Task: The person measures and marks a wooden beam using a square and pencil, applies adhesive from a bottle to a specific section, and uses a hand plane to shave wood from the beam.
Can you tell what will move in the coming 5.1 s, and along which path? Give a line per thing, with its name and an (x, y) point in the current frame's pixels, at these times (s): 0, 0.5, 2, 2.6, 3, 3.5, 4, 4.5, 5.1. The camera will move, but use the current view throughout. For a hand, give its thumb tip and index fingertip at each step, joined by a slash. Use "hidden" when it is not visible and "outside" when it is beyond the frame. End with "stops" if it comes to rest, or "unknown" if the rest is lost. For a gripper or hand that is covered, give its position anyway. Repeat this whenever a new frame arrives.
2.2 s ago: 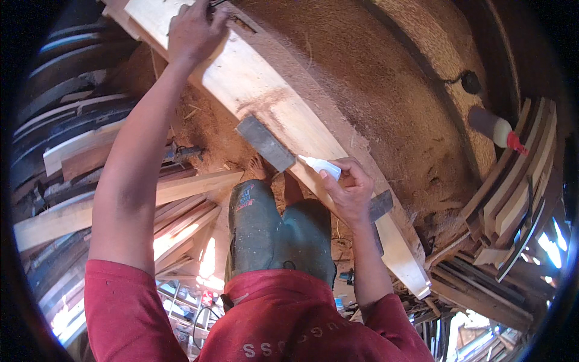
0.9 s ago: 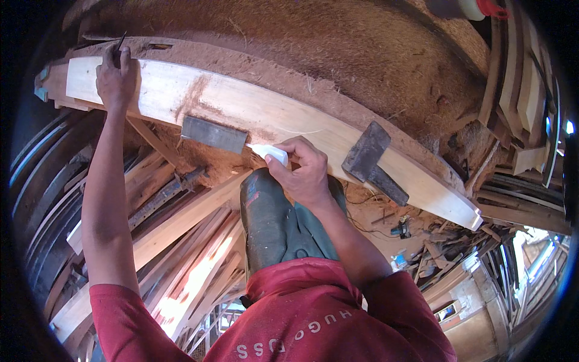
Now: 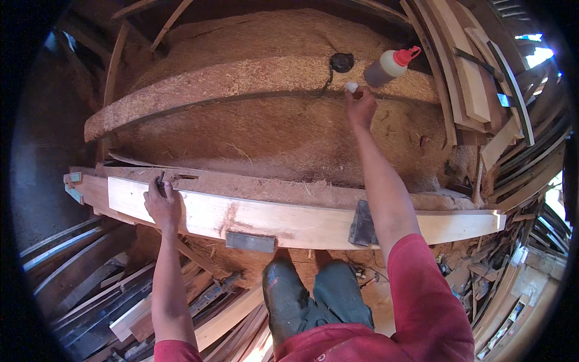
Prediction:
small white glue bottle: (352, 88) (264, 130) stops
dark wooden mallet: (364, 224) (364, 224) (401, 87) (413, 94) stops
long curved pale wooden plank: (294, 224) (294, 224) (294, 224) (304, 207) (315, 195) (313, 185) (325, 220) (329, 234) (303, 229)
black pencil: (161, 181) (163, 180) (286, 319) (298, 263) (310, 238) (312, 222) (318, 237) (312, 248) (272, 326)
left hand: (167, 184)/(158, 179) (170, 183)/(161, 178) (293, 315)/(286, 312) (313, 263)/(308, 265) (324, 234)/(317, 238) (333, 214)/(323, 229) (339, 230)/(329, 244) (333, 241)/(318, 253) (274, 320)/(273, 321)
right hand: (347, 91)/(355, 92) (352, 96)/(369, 95) (393, 106)/(401, 99) (378, 248)/(374, 216) (392, 243)/(375, 207) (408, 228)/(404, 208) (407, 240)/(400, 226) (355, 198)/(348, 191) (295, 193)/(294, 190)

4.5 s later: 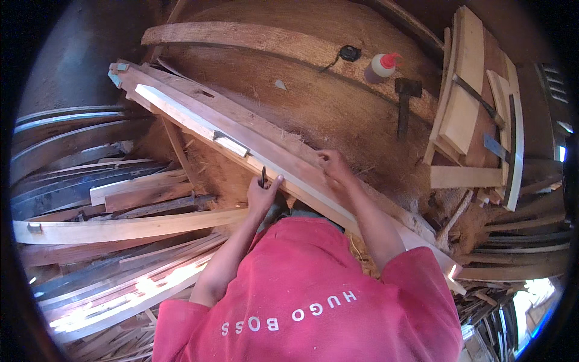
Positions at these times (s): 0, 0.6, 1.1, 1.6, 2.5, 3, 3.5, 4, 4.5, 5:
long curved pale wooden plank: (289, 184) (267, 164) (267, 164) (252, 150) (248, 152) (250, 156) (260, 164) stops
black pencil: (263, 176) (210, 234) (169, 145) (197, 134) (195, 137) (195, 136) (174, 177) (177, 167) (191, 139) (202, 136)
left hand: (280, 178)/(267, 185) (213, 229)/(213, 231) (175, 146)/(174, 141) (196, 142)/(199, 120) (194, 145)/(197, 121) (193, 146)/(197, 120) (177, 184)/(174, 167) (181, 172)/(179, 159) (192, 146)/(192, 125) (198, 146)/(201, 115)
right hand: (318, 161)/(317, 153) (276, 136)/(277, 135) (270, 147)/(272, 145) (224, 147)/(222, 144) (232, 148)/(242, 131) (249, 156)/(260, 142) (303, 147)/(305, 146) (302, 145)/(303, 142) (243, 159)/(245, 156) (243, 152)/(260, 137)

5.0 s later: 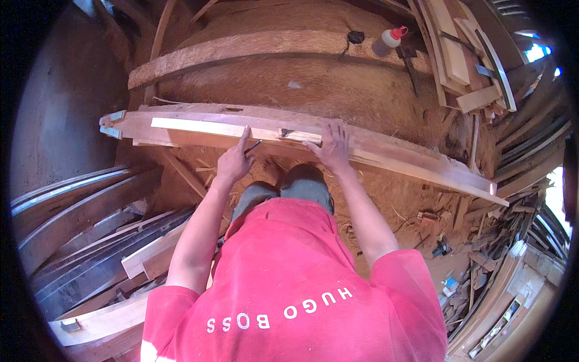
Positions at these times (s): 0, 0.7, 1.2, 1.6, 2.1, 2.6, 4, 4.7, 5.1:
long curved pale wooden plank: (321, 150) (322, 152) (327, 153) (328, 152) (316, 149) (302, 149) (294, 148) stops
black pencil: (252, 147) (248, 150) (248, 152) (248, 151) (252, 152) (243, 145) (215, 212) (219, 229) (233, 156)
left hand: (249, 159)/(244, 126) (246, 163)/(241, 128) (246, 165)/(240, 129) (244, 165)/(240, 128) (246, 164)/(240, 129) (243, 157)/(233, 124) (222, 214)/(207, 200) (225, 234)/(211, 228) (235, 169)/(224, 147)
right hand: (306, 144)/(319, 123) (321, 147)/(326, 127) (308, 168)/(321, 143) (318, 161)/(320, 140) (309, 160)/(313, 132) (278, 167)/(279, 137) (325, 119)/(326, 118) (282, 128)/(280, 123) (285, 137)/(273, 125)

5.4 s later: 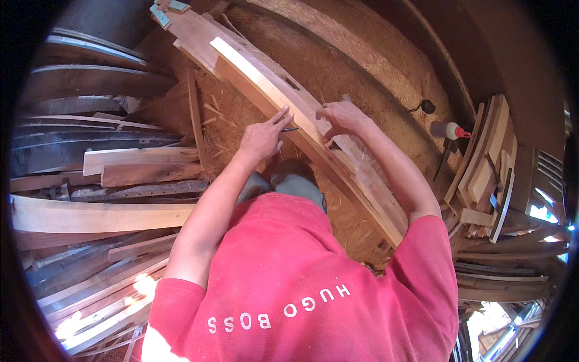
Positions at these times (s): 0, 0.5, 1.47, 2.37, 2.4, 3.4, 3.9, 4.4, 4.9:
black pencil: (289, 130) (285, 130) (283, 131) (289, 130) (289, 130) (280, 133) (277, 155) hidden hidden
left hand: (278, 142)/(290, 115) (276, 144)/(287, 116) (274, 146)/(284, 117) (280, 144)/(287, 115) (280, 144)/(287, 114) (272, 147)/(283, 117) (267, 159)/(269, 135) (295, 73)/(283, 67) (389, 198)/(391, 196)
right hand: (326, 141)/(320, 118) (327, 133)/(315, 108) (339, 146)/(341, 145) (323, 143)/(324, 133) (323, 144)/(324, 132) (305, 145)/(298, 122) (379, 139)/(381, 140) (406, 175)/(401, 180) (263, 265)/(256, 262)

